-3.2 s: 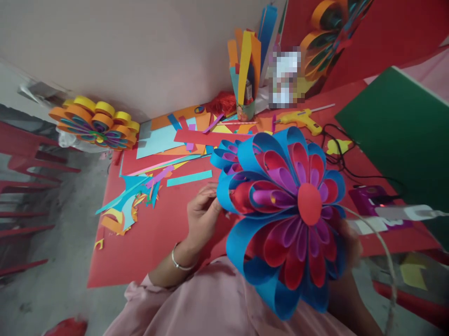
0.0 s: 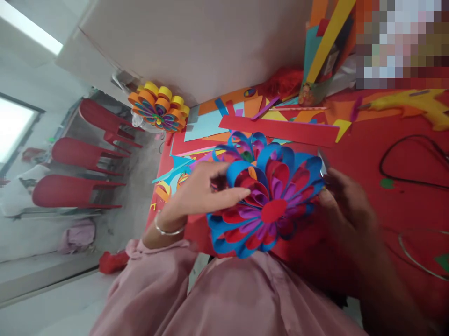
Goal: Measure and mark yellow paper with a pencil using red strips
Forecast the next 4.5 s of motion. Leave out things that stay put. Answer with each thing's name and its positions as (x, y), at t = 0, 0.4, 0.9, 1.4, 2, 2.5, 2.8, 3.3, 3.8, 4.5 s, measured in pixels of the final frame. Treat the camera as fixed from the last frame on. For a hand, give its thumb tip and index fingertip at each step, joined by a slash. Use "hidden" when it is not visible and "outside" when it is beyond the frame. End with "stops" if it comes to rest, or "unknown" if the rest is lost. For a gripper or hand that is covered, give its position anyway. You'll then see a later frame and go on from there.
large blue paper flower with red center: (267, 203) (199, 156) (176, 139) (183, 153) stops
small blue paper flower with orange center: (243, 149) (189, 147) (162, 147) (167, 147) stops
long red and purple paper strips: (277, 129) (277, 129) (277, 129) (277, 129) (277, 129) (259, 125) (256, 124) (270, 125) (271, 127) (270, 131)
right hand: (319, 193)/(326, 169) (309, 198)/(307, 183) (303, 198)/(302, 186) (278, 192)/(275, 180) (294, 138)/(302, 127) (296, 138)/(297, 123) (293, 136)/(293, 120) (297, 132)/(291, 116) (313, 135)/(313, 137) (301, 138)/(308, 127)

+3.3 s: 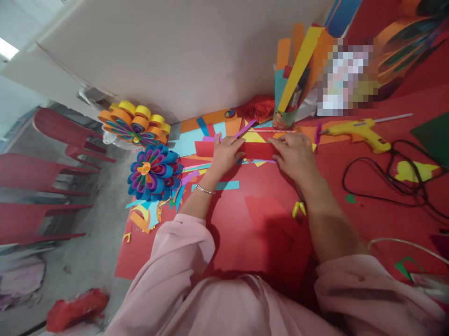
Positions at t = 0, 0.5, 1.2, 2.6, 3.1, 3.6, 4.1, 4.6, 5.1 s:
long red and purple paper strips: (251, 149) (252, 151) (251, 153) (243, 180) (233, 192) (238, 191) (219, 161) (254, 197) (249, 199)
left hand: (241, 151)/(245, 142) (230, 152)/(237, 150) (238, 156)/(241, 145) (199, 193)/(200, 188) (182, 198)/(182, 193) (188, 196)/(190, 196) (164, 185)/(159, 170) (246, 180)/(253, 175) (228, 168)/(237, 173)
right hand: (275, 153)/(268, 139) (288, 157)/(289, 158) (278, 158)/(283, 147) (288, 189)/(286, 183) (288, 189)/(285, 183) (287, 189)/(284, 185) (291, 191)/(295, 189) (289, 223)/(292, 218) (296, 249)/(280, 244)

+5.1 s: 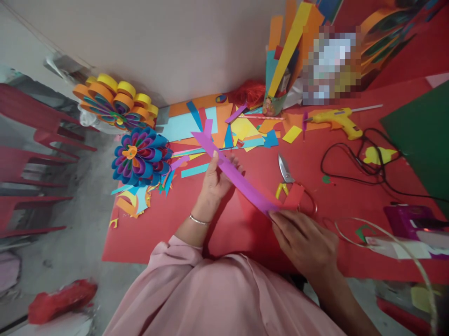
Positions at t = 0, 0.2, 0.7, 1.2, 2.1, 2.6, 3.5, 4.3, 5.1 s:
long red and purple paper strips: (237, 177) (235, 180) (222, 172) (226, 181) (245, 152) (205, 108) stops
bunch of short red paper strips: (261, 222) (261, 222) (261, 222) (261, 222) (261, 222) (261, 222) (267, 199) (269, 198) (261, 197)
left hand: (218, 150)/(227, 156) (220, 154)/(224, 149) (212, 154)/(213, 143) (202, 149)/(209, 142) (220, 142)/(214, 146) (195, 116)/(196, 115) (284, 241)/(289, 231) (275, 241)/(284, 235) (265, 228)/(264, 230)
right hand: (277, 221)/(264, 217) (277, 222)/(265, 209) (265, 211)/(264, 200) (266, 218)/(266, 210) (276, 169)/(277, 171) (279, 182)/(277, 172) (306, 206)/(304, 189) (304, 210)/(305, 197) (279, 214)/(276, 200)

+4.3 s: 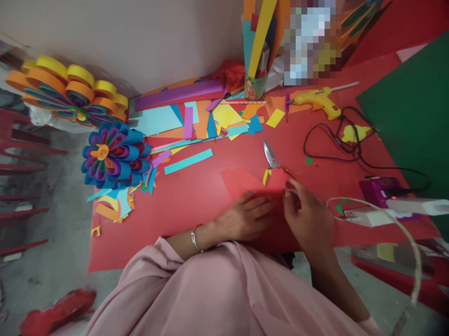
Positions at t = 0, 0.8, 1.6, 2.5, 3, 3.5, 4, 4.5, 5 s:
bunch of short red paper strips: (254, 187) (247, 186) (245, 204) (242, 217) (237, 199) (242, 201) (241, 196) (243, 197) (244, 186)
scissors with yellow and red handles: (274, 166) (274, 166) (274, 166) (274, 166) (274, 166) (274, 166) (274, 166) (273, 169) (250, 126)
left hand: (264, 226)/(272, 219) (253, 215)/(253, 217) (244, 217)/(251, 191) (240, 211)/(235, 213) (217, 186)/(216, 177) (225, 190)/(225, 187) (220, 187)/(223, 188) (220, 186)/(223, 187) (220, 180)/(222, 180)
right hand: (289, 193)/(290, 180) (266, 200)/(263, 187) (250, 206)/(252, 188) (248, 218)/(252, 223) (264, 218)/(264, 212) (264, 216)/(262, 211) (270, 197)/(275, 187) (280, 190)/(284, 170) (264, 149)/(264, 139)

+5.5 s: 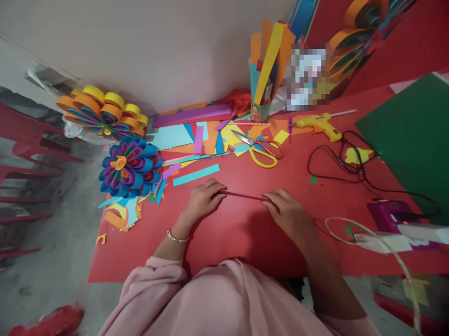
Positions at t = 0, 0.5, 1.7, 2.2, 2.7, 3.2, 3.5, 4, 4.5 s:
bunch of short red paper strips: (246, 196) (249, 197) (249, 184) (258, 186) (256, 188) (256, 188) (260, 189) (261, 190) (265, 195)
left hand: (225, 193)/(227, 190) (226, 192)/(229, 190) (249, 184)/(260, 185) (266, 196)/(266, 195) (259, 192)/(259, 193) (258, 192)/(258, 193) (261, 195)/(259, 195) (262, 198)/(260, 195) (268, 208)/(266, 198)
right hand: (265, 200)/(262, 195) (271, 201)/(267, 199) (254, 210)/(254, 217) (263, 170)/(271, 175) (267, 170)/(272, 180) (270, 173)/(274, 182) (279, 167)/(281, 160) (273, 171)/(280, 161) (273, 171)/(283, 158)

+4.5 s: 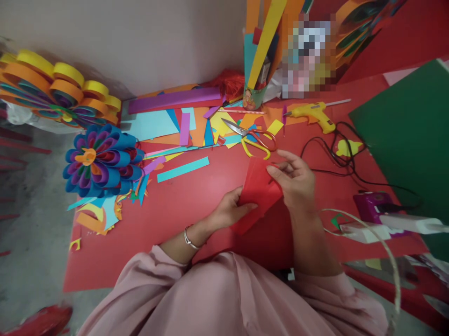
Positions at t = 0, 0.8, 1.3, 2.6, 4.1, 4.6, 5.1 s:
bunch of short red paper strips: (258, 191) (258, 201) (258, 205) (244, 195) (256, 202) (253, 201) (257, 206)
left hand: (261, 206)/(259, 194) (261, 207)/(265, 205) (258, 209)/(266, 210) (252, 198)/(254, 208) (262, 207)/(261, 212) (259, 208)/(258, 202) (264, 213)/(262, 207)
right hand: (267, 167)/(278, 152) (273, 186)/(269, 186) (272, 207)/(272, 208) (287, 186)/(296, 206) (271, 182)/(270, 184) (278, 185)/(276, 190) (274, 182)/(277, 196)

